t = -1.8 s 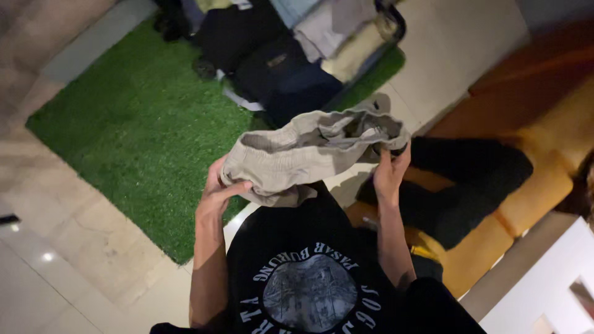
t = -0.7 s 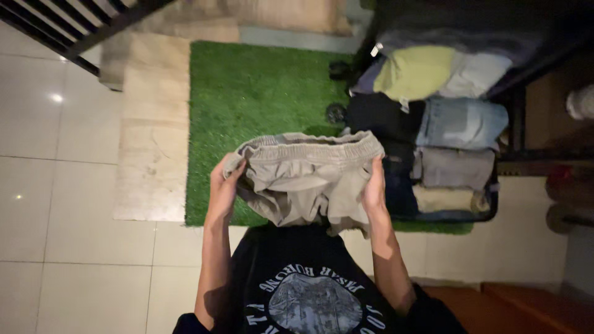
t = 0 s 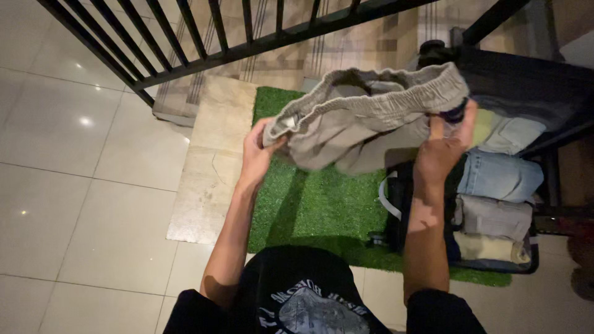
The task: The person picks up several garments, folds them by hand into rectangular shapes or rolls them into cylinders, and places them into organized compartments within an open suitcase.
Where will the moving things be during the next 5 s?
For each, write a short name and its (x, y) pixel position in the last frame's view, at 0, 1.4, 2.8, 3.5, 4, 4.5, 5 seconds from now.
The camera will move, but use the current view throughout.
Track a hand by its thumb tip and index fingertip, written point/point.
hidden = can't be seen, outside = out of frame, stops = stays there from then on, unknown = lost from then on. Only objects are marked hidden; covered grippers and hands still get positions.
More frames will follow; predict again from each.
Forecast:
beige shorts: (367, 121) (290, 184) (296, 199) (292, 191) (288, 183) (282, 169) (284, 168)
left hand: (284, 141)/(281, 122) (222, 211)/(210, 209) (249, 247)/(244, 255) (241, 171)/(240, 170) (225, 158)/(228, 157) (227, 186)/(223, 178) (236, 213)/(230, 211)
right hand: (433, 111)/(452, 96) (339, 208)/(349, 186) (379, 242)/(382, 242) (321, 137)/(330, 125) (340, 116)/(338, 117) (343, 172)/(354, 163) (354, 197)/(356, 198)

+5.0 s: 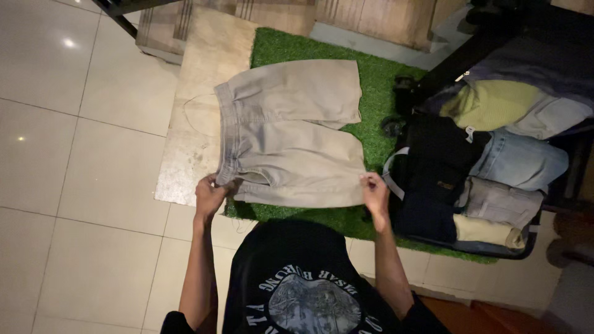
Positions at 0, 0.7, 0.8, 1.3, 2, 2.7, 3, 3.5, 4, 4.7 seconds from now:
beige shorts: (290, 137) (286, 150) (288, 149) (291, 121) (281, 120) (304, 163) (305, 162) (304, 162) (303, 164) (300, 159)
left hand: (232, 185)/(226, 181) (228, 214)/(231, 215) (222, 208)/(228, 205) (197, 120)/(201, 118) (234, 149)/(215, 153) (253, 168)/(227, 149) (318, 174)/(316, 144) (314, 163)/(315, 139) (291, 142)/(287, 118) (315, 182)/(319, 156)
right hand: (362, 177)/(363, 177) (364, 192)/(371, 186) (367, 180)/(374, 174) (368, 67)/(376, 63) (339, 120)/(349, 115) (351, 194)/(382, 188) (337, 169)/(361, 152) (331, 171)/(348, 152) (341, 173)/(365, 159) (355, 180)/(363, 178)

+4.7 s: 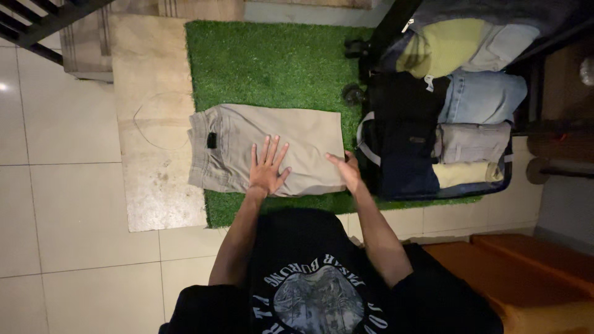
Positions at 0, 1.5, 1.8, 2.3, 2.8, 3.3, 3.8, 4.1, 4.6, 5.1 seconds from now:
beige shorts: (269, 150) (269, 150) (267, 151) (267, 149) (266, 150) (253, 146) (241, 143) (243, 144) (241, 144) (241, 150)
left hand: (290, 169)/(287, 143) (291, 169)/(287, 142) (297, 164)/(288, 127) (300, 163)/(295, 128) (298, 163)/(294, 128) (288, 124)/(281, 110) (252, 128)/(257, 125) (239, 136)/(237, 127) (216, 143)/(214, 135) (217, 145)/(191, 146)
right hand: (329, 156)/(336, 151) (326, 152)/(330, 143) (328, 155)/(332, 145) (328, 160)/(331, 149) (329, 155)/(330, 147) (307, 137)/(305, 120) (244, 159)/(247, 138) (267, 153)/(273, 131) (270, 150)/(280, 137) (266, 156)/(280, 149)

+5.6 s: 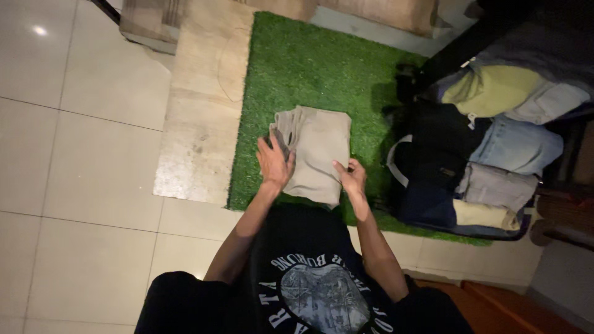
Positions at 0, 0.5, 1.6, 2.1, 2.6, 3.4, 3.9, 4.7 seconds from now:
beige shorts: (313, 155) (314, 156) (316, 156) (317, 156) (322, 155) (305, 139) (305, 132) (296, 125)
left hand: (293, 152)/(272, 133) (302, 173)/(286, 166) (323, 163)/(325, 132) (326, 152)/(328, 128) (312, 158)/(314, 133) (299, 132)/(293, 126) (307, 142)/(294, 117) (297, 136)/(287, 110)
right hand: (335, 164)/(341, 164) (336, 128)/(337, 111) (346, 161)/(359, 152) (328, 177)/(340, 165) (333, 171)/(344, 152) (285, 177)/(296, 145) (307, 117)/(308, 95) (286, 103)/(283, 77)

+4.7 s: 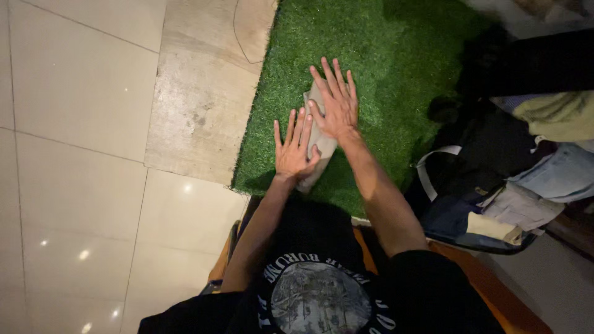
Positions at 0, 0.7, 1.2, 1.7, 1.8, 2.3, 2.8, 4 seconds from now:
beige shorts: (316, 137) (326, 135) (316, 162) (313, 182) (324, 196) (353, 207) (387, 249) (523, 270)
left hand: (314, 148)/(308, 115) (341, 112)/(340, 81) (336, 132)/(332, 91) (310, 154)/(286, 142) (317, 167)/(307, 153) (336, 189)/(343, 178) (374, 225)/(370, 202) (476, 249)/(484, 232)
right hand: (309, 102)/(314, 66) (294, 149)/(311, 119) (301, 203)/(325, 177) (325, 204)/(338, 186) (340, 208)/(350, 193) (366, 217)/(370, 204) (403, 268)/(407, 248) (536, 285)/(552, 293)

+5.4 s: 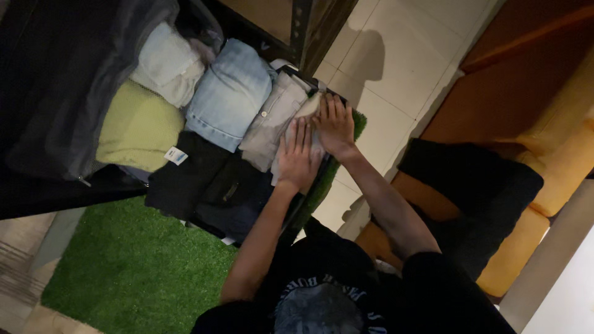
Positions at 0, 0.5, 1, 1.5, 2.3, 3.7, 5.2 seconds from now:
beige shorts: (306, 139) (301, 148) (303, 157) (316, 170) stops
black garment: (478, 204) (478, 204) (478, 204) (478, 204) (410, 218) (384, 287) (187, 313)
left hand: (319, 153)/(307, 123) (311, 173)/(294, 147) (304, 184)/(297, 163) (361, 222)/(358, 205) (380, 268)/(380, 248) (396, 331)/(393, 316) outside/(140, 329)
right hand: (314, 118)/(324, 95) (292, 135)/(300, 107) (305, 163)/(307, 140) (396, 237)/(414, 220) (426, 258)/(435, 261) (399, 324)/(431, 307) outside

